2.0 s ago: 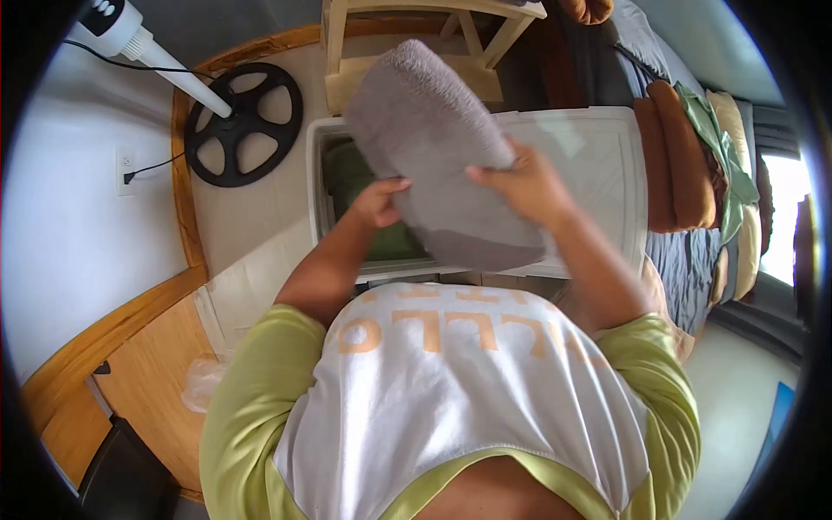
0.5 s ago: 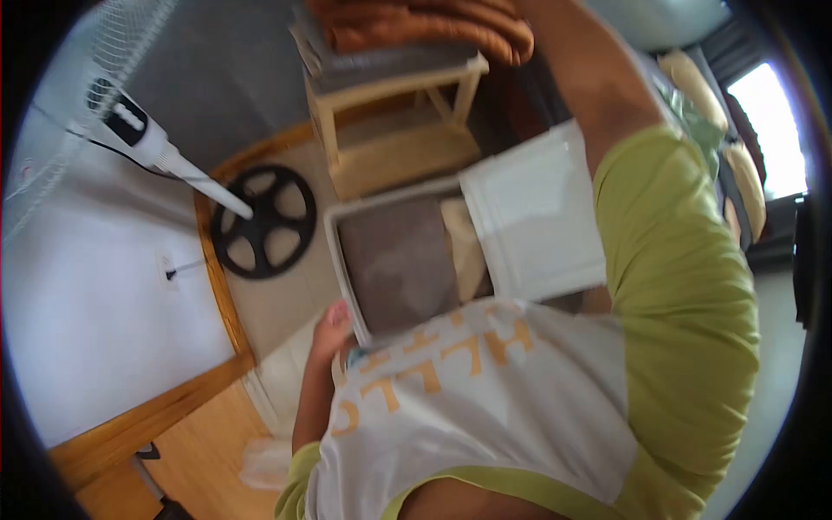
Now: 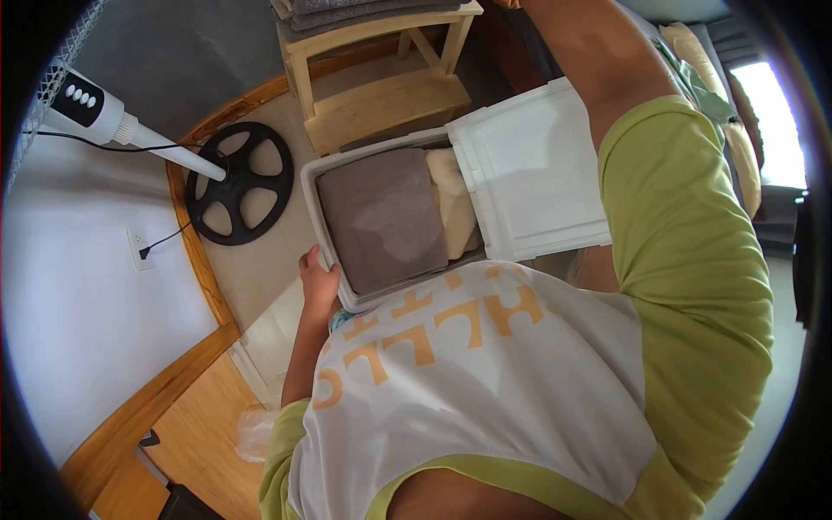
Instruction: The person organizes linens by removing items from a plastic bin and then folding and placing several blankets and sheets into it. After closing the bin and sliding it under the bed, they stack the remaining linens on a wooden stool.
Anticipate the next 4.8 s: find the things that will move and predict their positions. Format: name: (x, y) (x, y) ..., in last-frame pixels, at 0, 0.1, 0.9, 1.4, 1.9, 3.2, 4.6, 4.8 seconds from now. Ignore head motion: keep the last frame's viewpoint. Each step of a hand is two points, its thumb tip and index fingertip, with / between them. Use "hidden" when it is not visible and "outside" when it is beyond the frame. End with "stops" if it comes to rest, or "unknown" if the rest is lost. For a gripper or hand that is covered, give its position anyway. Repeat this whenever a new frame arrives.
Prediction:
orange folded blanket: hidden hidden (505, 106) (404, 179) (390, 217) (350, 227) (360, 239) (361, 238)
white plastic bin lid: (533, 172) (533, 172) (533, 172) (533, 172) (533, 172) (533, 172) (558, 297) (561, 328)

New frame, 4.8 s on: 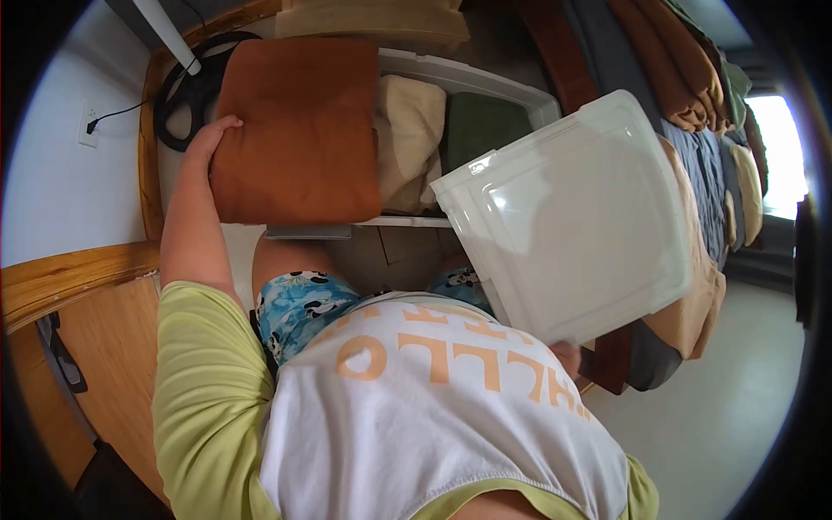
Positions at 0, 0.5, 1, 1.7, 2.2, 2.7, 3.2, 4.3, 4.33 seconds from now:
orange folded blanket: (299, 133) (366, 121) (509, 146) (502, 223) (476, 246) (523, 246) (575, 133) (530, 139) (530, 139)
white plastic bin lid: (572, 221) (693, 276) (679, 356) (661, 338) (661, 346) (663, 346) (673, 340) (645, 289) (646, 287)
left hand: (241, 120)/(242, 125) (322, 66)/(325, 64) (478, 137)/(476, 133) (471, 220)/(466, 218) (428, 277)/(432, 283) (482, 260)/(478, 243) (505, 123)/(510, 116) (501, 118)/(504, 87) (498, 67)/(482, 34)
right hand: (551, 347)/(555, 325) (715, 415)/(723, 407) (694, 474)/(701, 463) (700, 436)/(706, 425) (703, 429)/(707, 416) (703, 428)/(711, 411) (701, 428)/(713, 409) (677, 382)/(677, 377) (678, 380)/(677, 376)

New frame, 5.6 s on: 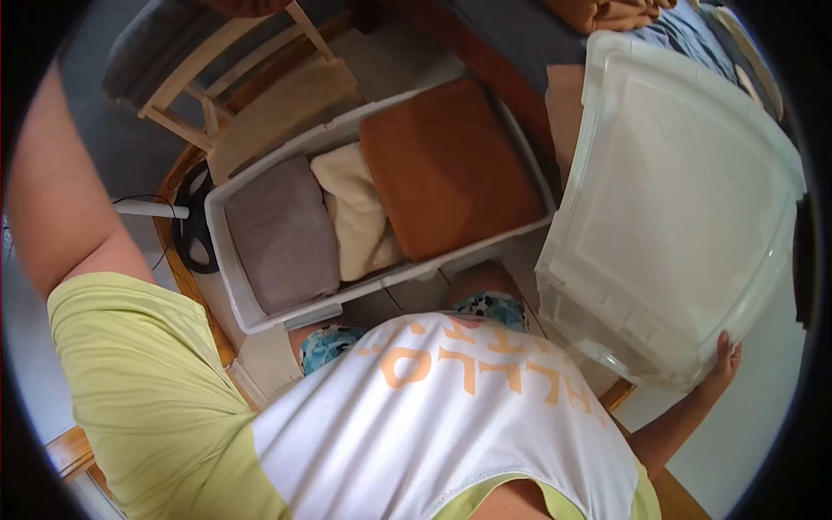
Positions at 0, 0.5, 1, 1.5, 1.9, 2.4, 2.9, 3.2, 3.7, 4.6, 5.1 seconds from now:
orange folded blanket: (241, 5) (368, 165) (375, 192) (383, 193) (371, 196) (364, 195) (227, 228) (274, 266) (309, 312) (386, 270) (367, 198)
white plastic bin lid: (657, 227) (670, 235) (666, 236) (650, 247) (668, 225) stops
right hand: (726, 333)/(726, 322) (727, 337)/(729, 321) (727, 337)/(727, 325) (716, 332)/(723, 318) (446, 217)/(467, 151) (383, 120)/(398, 123) (479, 245)/(463, 148) (532, 237)/(529, 169) (526, 329)/(505, 237) (465, 284)/(467, 242) (403, 177)/(438, 143)

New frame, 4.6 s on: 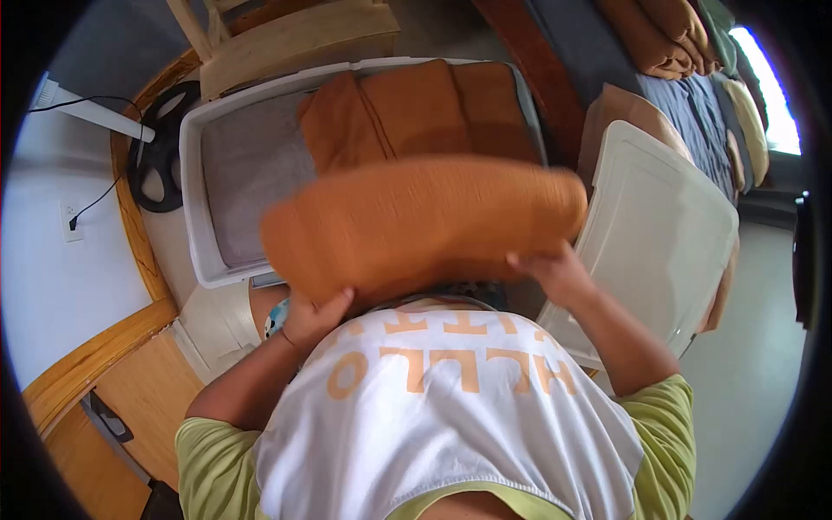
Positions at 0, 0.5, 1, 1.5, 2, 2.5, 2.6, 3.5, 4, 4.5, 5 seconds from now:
orange folded blanket: (422, 227) (384, 150) stops
left hand: (344, 288)/(337, 257) (317, 151)/(323, 157) (327, 154)/(293, 142) (392, 122)/(386, 92) (385, 120)/(376, 89) (439, 139)/(431, 93) (434, 139)/(426, 96) (335, 268)/(347, 223) (311, 265)/(332, 229) (310, 261)/(283, 185) (173, 227)/(147, 190)
right hand: (511, 256)/(511, 216) (434, 138)/(474, 117) (440, 129)/(458, 108) (473, 91)/(504, 80) (500, 93)/(522, 91) unknown

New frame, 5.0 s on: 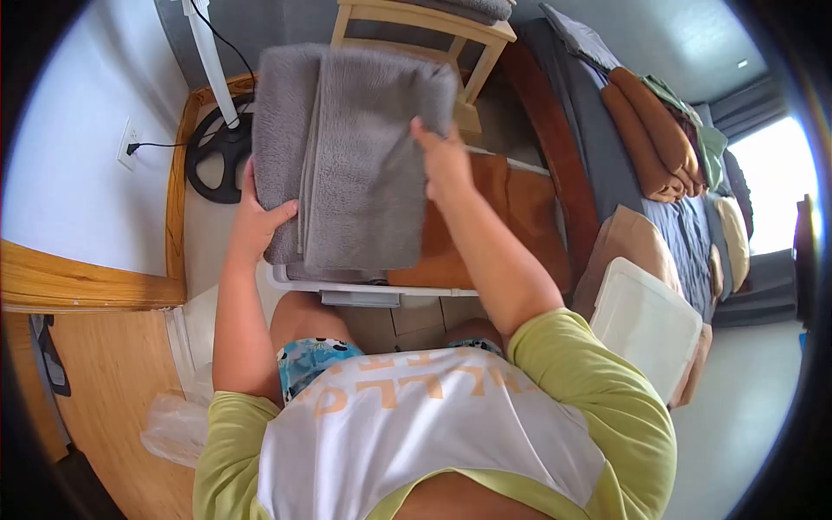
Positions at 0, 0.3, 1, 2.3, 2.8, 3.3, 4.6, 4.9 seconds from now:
gray folded towel: (351, 159) (338, 208) (345, 197) (345, 197) hidden hidden hidden hidden
white plastic bin lid: (646, 325) (646, 325) (646, 325) (685, 309) (457, 278) (478, 306) (414, 210) (425, 215)
left hand: (300, 203)/(269, 161) (325, 225)/(309, 193) (388, 226)/(385, 204) (463, 175)/(454, 143) (208, 198)/(240, 179) (208, 212)/(223, 181) (231, 238)/(224, 235) (222, 236)/(212, 219)
right hand: (411, 123)/(420, 118) (413, 207)/(432, 182) (676, 394)/(680, 402) (763, 266)/(774, 237) (477, 348)/(461, 296) (597, 388)/(591, 396) (550, 276)/(555, 281) (553, 286)/(545, 287)

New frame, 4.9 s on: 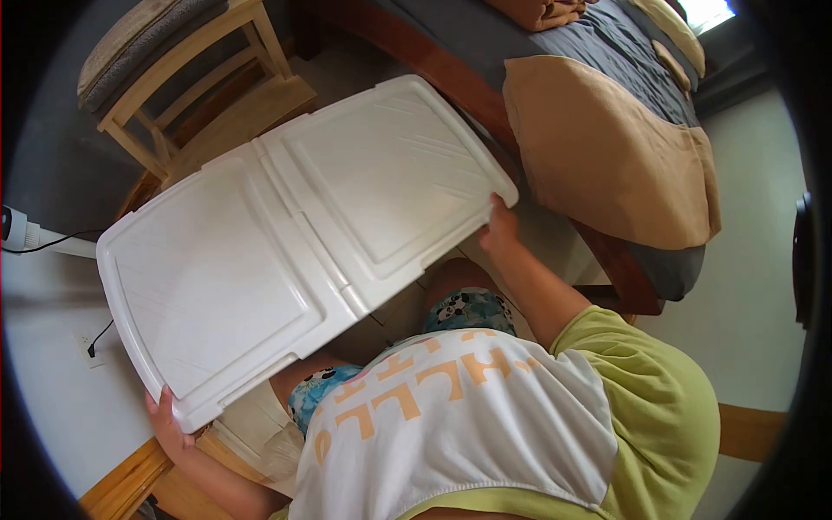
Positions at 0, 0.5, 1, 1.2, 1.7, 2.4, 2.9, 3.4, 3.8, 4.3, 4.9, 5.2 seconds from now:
white plastic bin lid: (302, 227) (342, 192) (349, 190) (346, 192) (352, 207) (353, 191) (353, 191) (353, 191) (353, 191) (352, 194) (345, 219) (344, 230)
white plastic storage bin: (347, 311) (347, 311) (347, 311) (347, 311) (347, 311) (347, 311) (347, 311) (347, 311) (383, 279) (423, 242) (409, 266) (404, 283)
left hand: (165, 386)/(156, 373) (210, 332)/(205, 324) (223, 331)/(217, 330) (226, 330)/(204, 327) (400, 187)/(377, 152) (412, 185)/(385, 149) (466, 190)/(464, 165) unknown
right hand: (493, 192)/(488, 195) (514, 173)/(511, 179) (468, 186)/(493, 163) (430, 199)/(436, 167) (424, 202)/(431, 171) (470, 213)/(465, 212) (480, 209)/(467, 207) (478, 209)/(463, 209) (479, 214)/(467, 211) (471, 211)/(464, 211) (471, 229)/(456, 226) (472, 239)/(457, 235)

